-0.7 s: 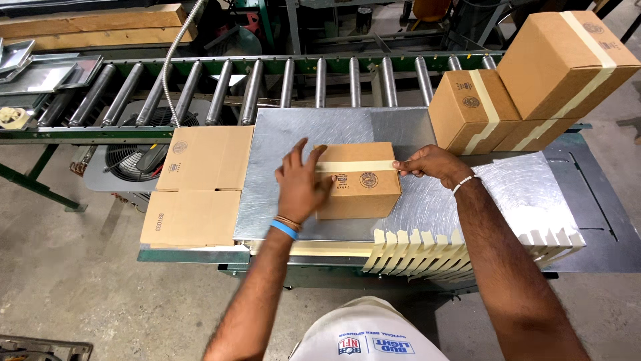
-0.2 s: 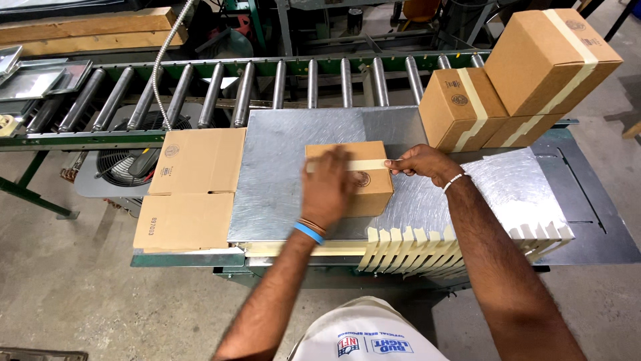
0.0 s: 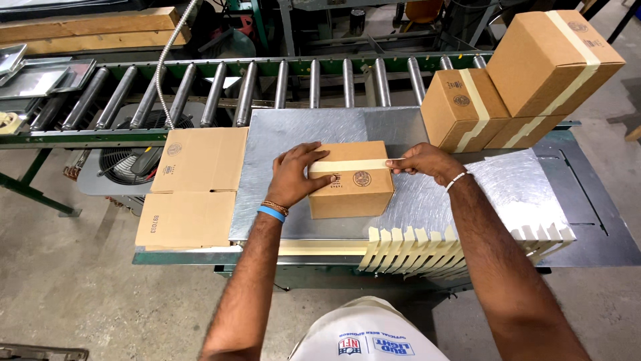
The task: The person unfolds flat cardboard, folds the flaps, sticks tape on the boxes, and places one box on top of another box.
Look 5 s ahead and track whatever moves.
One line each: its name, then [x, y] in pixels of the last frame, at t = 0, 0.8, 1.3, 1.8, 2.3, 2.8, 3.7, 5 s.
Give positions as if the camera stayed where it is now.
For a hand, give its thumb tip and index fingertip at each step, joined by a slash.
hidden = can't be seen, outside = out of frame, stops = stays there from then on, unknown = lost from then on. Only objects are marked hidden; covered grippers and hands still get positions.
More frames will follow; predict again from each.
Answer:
small cardboard box: [350, 178] [350, 178] [350, 178] [350, 178] [350, 178] [350, 178] [350, 178] [353, 165]
strip of masking tape: [350, 165] [353, 153] [352, 164] [354, 165] [346, 167] [352, 167] [352, 167] [354, 160]
left hand: [332, 180]/[327, 153] [333, 180]/[327, 151] [334, 180]/[328, 152] [345, 178]/[347, 158] [404, 200]/[388, 164] [335, 185]/[315, 159] [328, 184]/[315, 158] [341, 168]/[321, 160]
right hand: [385, 163]/[396, 172] [394, 137]/[401, 147] [394, 160]/[398, 166] [389, 164]/[394, 171] [393, 168]/[397, 172] [391, 167]/[399, 176] [405, 154]/[403, 159] [358, 202]/[373, 178]

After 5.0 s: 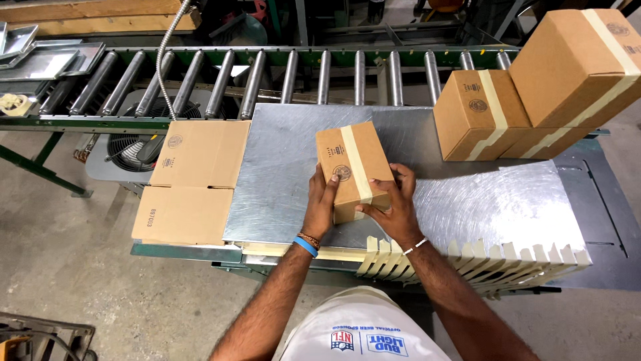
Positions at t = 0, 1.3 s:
small cardboard box: [354, 169] [499, 55]
strip of masking tape: [356, 163] [513, 38]
left hand: [339, 173]/[321, 161] [513, 68]/[454, 47]
right hand: [357, 208]/[374, 184] [536, 60]/[539, 61]

